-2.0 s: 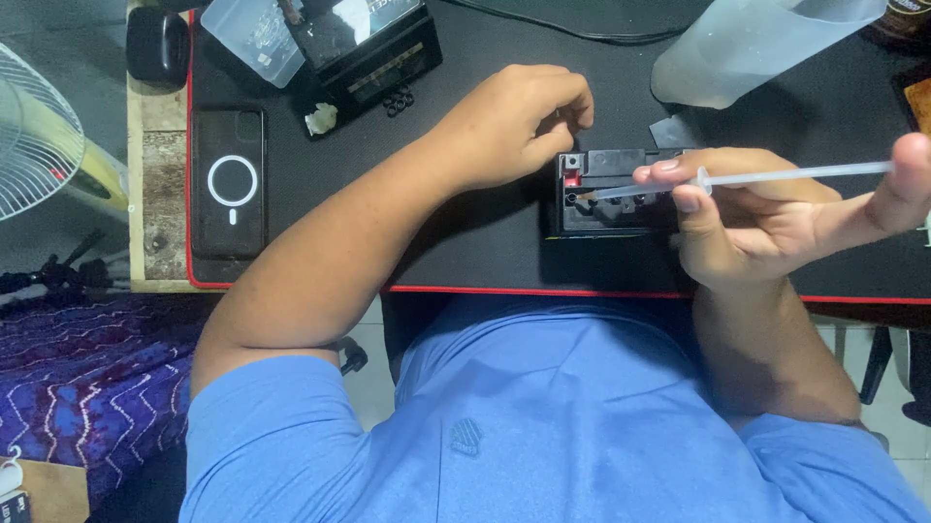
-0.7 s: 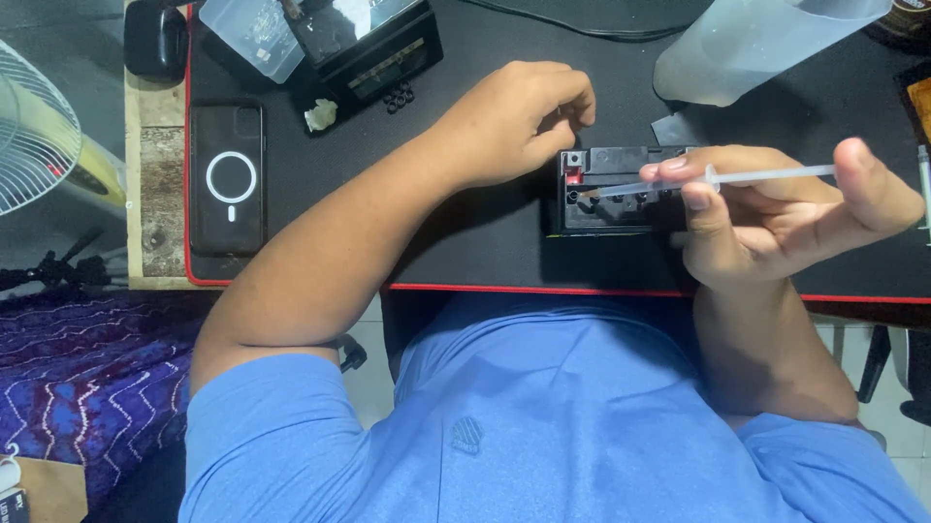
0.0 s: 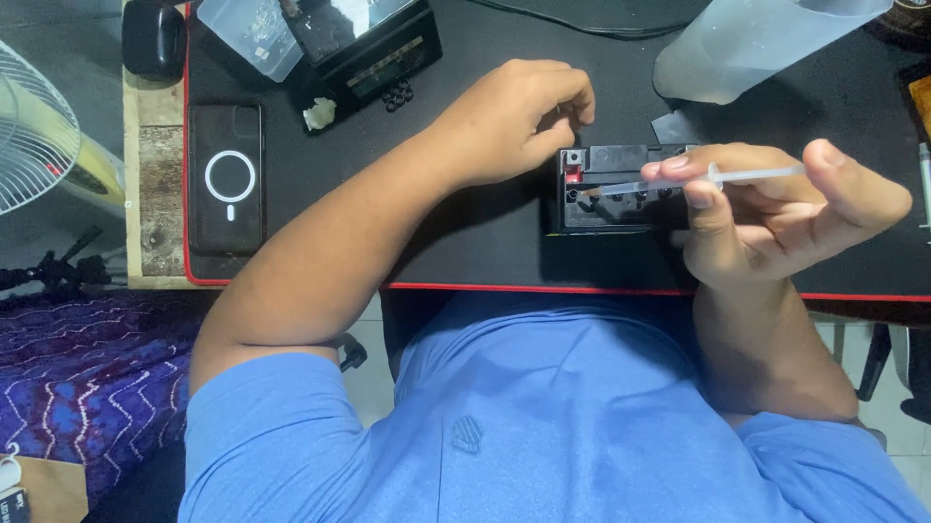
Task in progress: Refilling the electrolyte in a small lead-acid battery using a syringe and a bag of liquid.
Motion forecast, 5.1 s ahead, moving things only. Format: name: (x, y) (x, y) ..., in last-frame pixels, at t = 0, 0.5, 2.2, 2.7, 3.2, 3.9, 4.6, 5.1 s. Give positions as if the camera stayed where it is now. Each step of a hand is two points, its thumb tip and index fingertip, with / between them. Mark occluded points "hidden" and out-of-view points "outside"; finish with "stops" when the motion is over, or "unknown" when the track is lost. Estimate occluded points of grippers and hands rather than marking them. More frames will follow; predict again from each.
thin clear plastic syringe: (698, 179) (692, 181) (875, 98) (883, 18) outside outside outside outside
left hand: (565, 124)/(577, 125) (564, 126)/(579, 123) (562, 75)/(592, 72) unknown
right hand: (700, 180)/(805, 159) (703, 181)/(794, 163) outside unknown

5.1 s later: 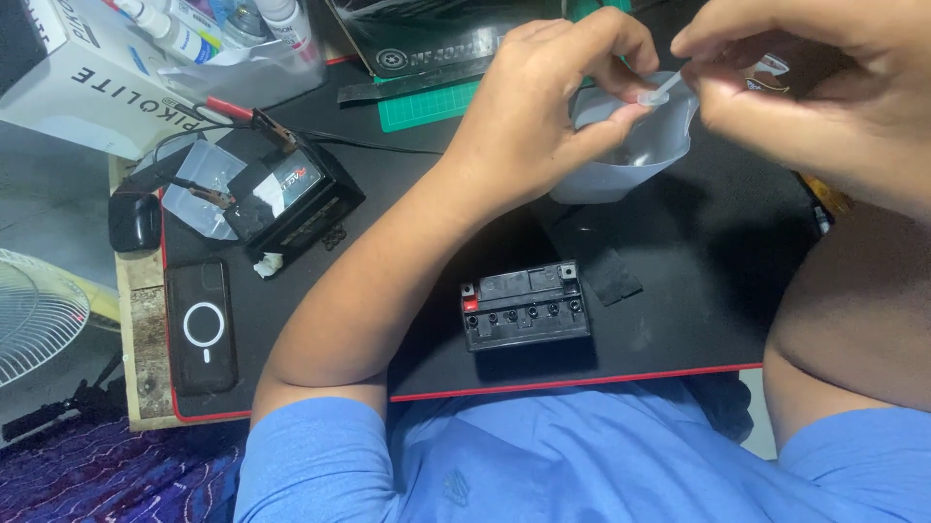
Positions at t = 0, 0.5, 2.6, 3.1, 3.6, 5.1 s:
left hand: (641, 108)/(641, 73) (641, 109)/(637, 79) (639, 114)/(632, 87) stops
right hand: (693, 79)/(684, 53) (703, 86)/(701, 33) unknown

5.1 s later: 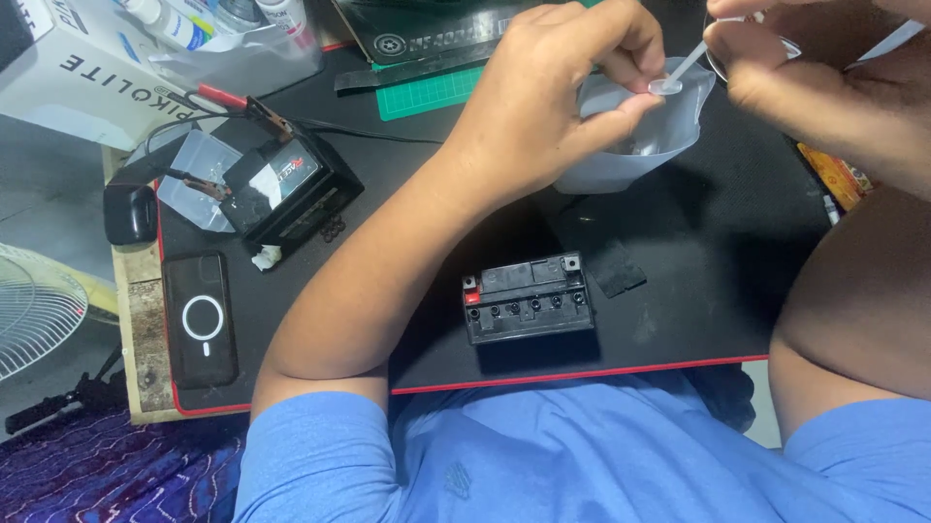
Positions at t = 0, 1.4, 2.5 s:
right hand: (721, 45)/outside (724, 65)/(726, 6) (729, 72)/(730, 15)

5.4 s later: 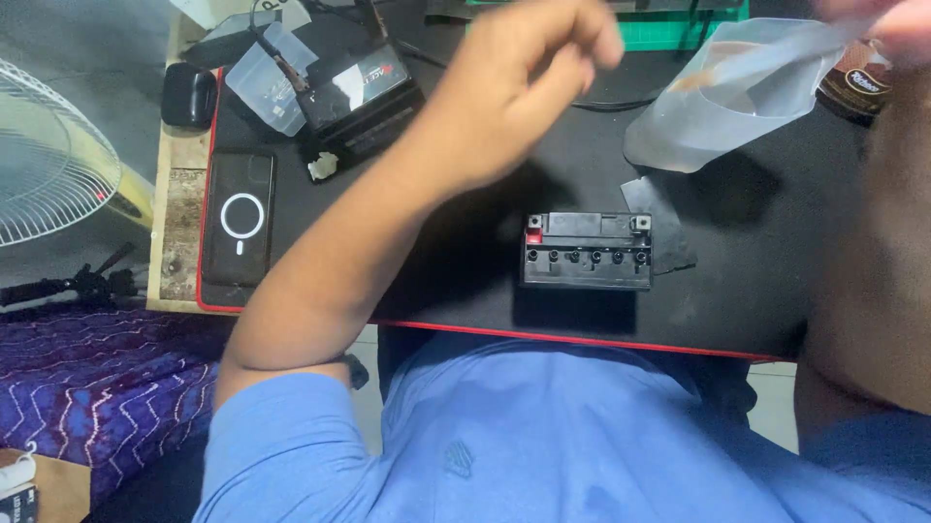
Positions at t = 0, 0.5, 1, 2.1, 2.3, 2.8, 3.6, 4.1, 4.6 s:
thin clear plastic syringe: (793, 48) (685, 234) (681, 249) (664, 253) (663, 254) (668, 257) (662, 258) stops
left hand: (576, 65)/(605, 68) (542, 166)/(565, 174) (549, 173)/(567, 184) (547, 176)/(567, 185) stops
right hand: (880, 52)/(838, 58) (670, 225)/(780, 231) (665, 236)/(817, 258) (650, 238)/(795, 267) (650, 241)/(775, 264) (665, 242)/(813, 282) (659, 241)/(781, 257) (657, 247)/(772, 254) (657, 247)/(758, 254)

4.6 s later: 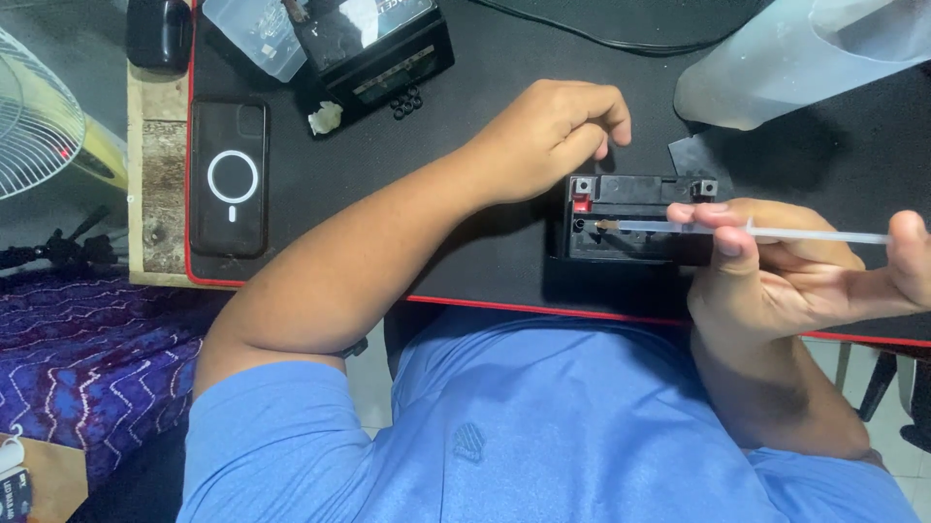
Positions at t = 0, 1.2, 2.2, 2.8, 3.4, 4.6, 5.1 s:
thin clear plastic syringe: (742, 230) (723, 231) (708, 231) (703, 231) (699, 230) (709, 228) outside
left hand: (588, 133)/(616, 145) (588, 133)/(617, 146) (588, 131)/(617, 146) (584, 132)/(615, 145) (585, 132)/(617, 146) (584, 129)/(615, 142) (580, 83)/(631, 87)
right hand: (737, 218)/(891, 230) (736, 226)/(846, 239) (739, 234)/(815, 236) (742, 236)/(802, 237) (742, 236)/(792, 240) (753, 232)/(815, 231) (921, 248)/outside

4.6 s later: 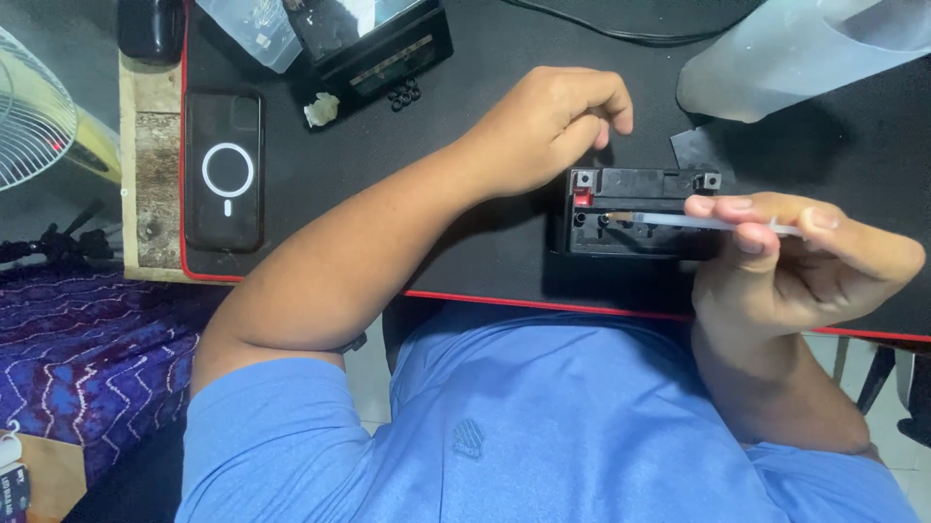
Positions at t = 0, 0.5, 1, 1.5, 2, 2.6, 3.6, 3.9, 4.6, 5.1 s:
thin clear plastic syringe: (713, 224) outside outside outside outside outside outside outside outside outside
left hand: (586, 122)/(617, 135) (584, 75)/(635, 79) unknown
right hand: (759, 228)/(821, 227) (923, 243)/outside unknown

